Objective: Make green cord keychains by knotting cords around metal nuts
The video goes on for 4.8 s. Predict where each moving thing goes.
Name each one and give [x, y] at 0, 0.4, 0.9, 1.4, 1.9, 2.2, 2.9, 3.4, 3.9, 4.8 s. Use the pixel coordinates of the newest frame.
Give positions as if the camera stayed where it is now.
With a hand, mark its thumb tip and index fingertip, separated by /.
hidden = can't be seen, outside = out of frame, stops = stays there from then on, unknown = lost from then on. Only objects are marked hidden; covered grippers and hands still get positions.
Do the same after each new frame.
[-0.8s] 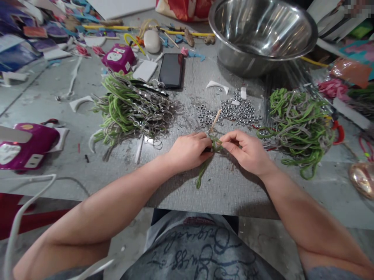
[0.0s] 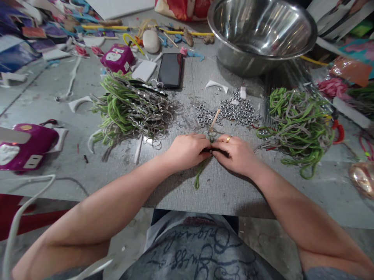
left hand: [208, 152]/[205, 150] [205, 153]/[206, 151] [206, 153]/[205, 151] [206, 152]/[205, 151] [207, 150]/[206, 149] [207, 150]/[205, 149] [207, 150]/[207, 147] [216, 155]/[208, 146] [220, 172]/[208, 148] [210, 139]/[206, 142]
right hand: [213, 151]/[209, 148] [212, 152]/[210, 144] [213, 151]/[209, 146] [214, 150]/[213, 151] [215, 151]/[214, 152] [214, 148]/[214, 152] [212, 161]/[214, 143] [220, 153]/[217, 146] [222, 138]/[221, 140] [211, 151]/[212, 147]

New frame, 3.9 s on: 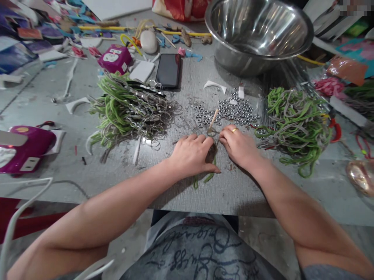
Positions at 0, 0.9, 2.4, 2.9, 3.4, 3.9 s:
green and grey cord keychain: [213, 151] [211, 148] [213, 143] stops
left hand: [219, 172]/[207, 148] [209, 139]/[205, 143] [215, 147]/[215, 138] [212, 143]/[212, 146] stops
right hand: [221, 138]/[220, 140] [209, 151]/[211, 147] [216, 140]/[217, 142] [213, 142]/[216, 147] [217, 140]/[219, 148] [216, 143]/[217, 146]

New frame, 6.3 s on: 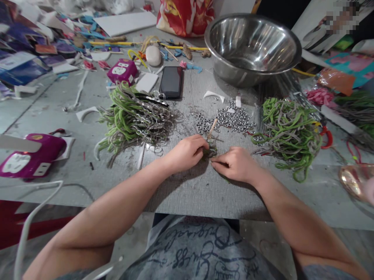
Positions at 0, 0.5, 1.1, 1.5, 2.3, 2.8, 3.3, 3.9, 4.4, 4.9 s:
left hand: [199, 150]/[207, 152] [200, 145]/[198, 147] [214, 156]/[212, 134] [212, 153]/[208, 133] [205, 166]/[191, 133] [205, 150]/[201, 133] [204, 147]/[203, 149] [200, 154]/[202, 151] [201, 158]/[208, 147] [198, 155]/[206, 150]
right hand: [212, 164]/[211, 165] [213, 179]/[222, 185] [214, 154]/[212, 143] [211, 159]/[211, 140] [221, 158]/[238, 134] [224, 148]/[222, 135] [215, 147]/[212, 149] [215, 150]/[211, 151] [216, 150]/[213, 153] [222, 149]/[217, 150]

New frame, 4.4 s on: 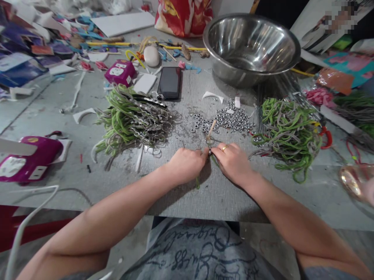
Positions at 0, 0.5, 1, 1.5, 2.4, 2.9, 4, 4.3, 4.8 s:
left hand: [200, 160]/[207, 149] [197, 157]/[205, 151] [205, 156]/[200, 154] [200, 159]/[197, 161] [195, 151]/[198, 150] [191, 159]/[191, 167] [188, 145]/[191, 146] [200, 168]/[198, 170] [202, 170]/[196, 173]
right hand: [215, 152]/[213, 154] [221, 150]/[217, 151] [214, 154]/[215, 154] [217, 158]/[220, 163] [220, 151]/[219, 150] [231, 146]/[224, 145] [230, 140]/[222, 135] [213, 144]/[208, 135] [223, 137]/[216, 134]

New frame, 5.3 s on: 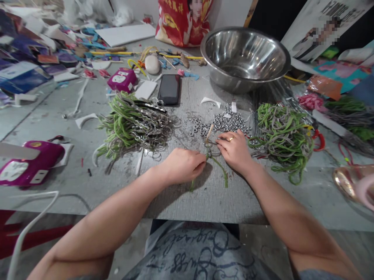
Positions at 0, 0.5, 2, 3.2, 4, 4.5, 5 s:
left hand: [201, 163]/[197, 166] [201, 162]/[199, 163] [202, 161]/[205, 161] [207, 160]/[208, 164] [205, 161]/[204, 161] stops
right hand: [218, 143]/[214, 143] [212, 161]/[206, 154] [231, 150]/[229, 148] [223, 150]/[219, 144] [218, 157]/[217, 160] [216, 160]/[216, 162] [213, 161]/[213, 163]

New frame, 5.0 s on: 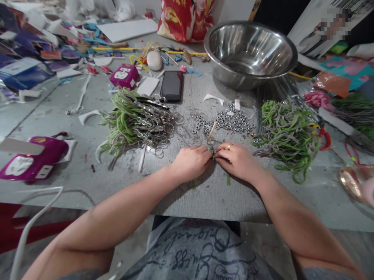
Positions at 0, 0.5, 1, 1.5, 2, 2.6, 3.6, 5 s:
left hand: [209, 159]/[206, 160] [209, 161]/[207, 161] [192, 157]/[192, 159] [182, 159]/[181, 161] [180, 159]/[178, 162] [210, 165]/[206, 163] [183, 144]/[184, 145] [206, 156]/[215, 141]

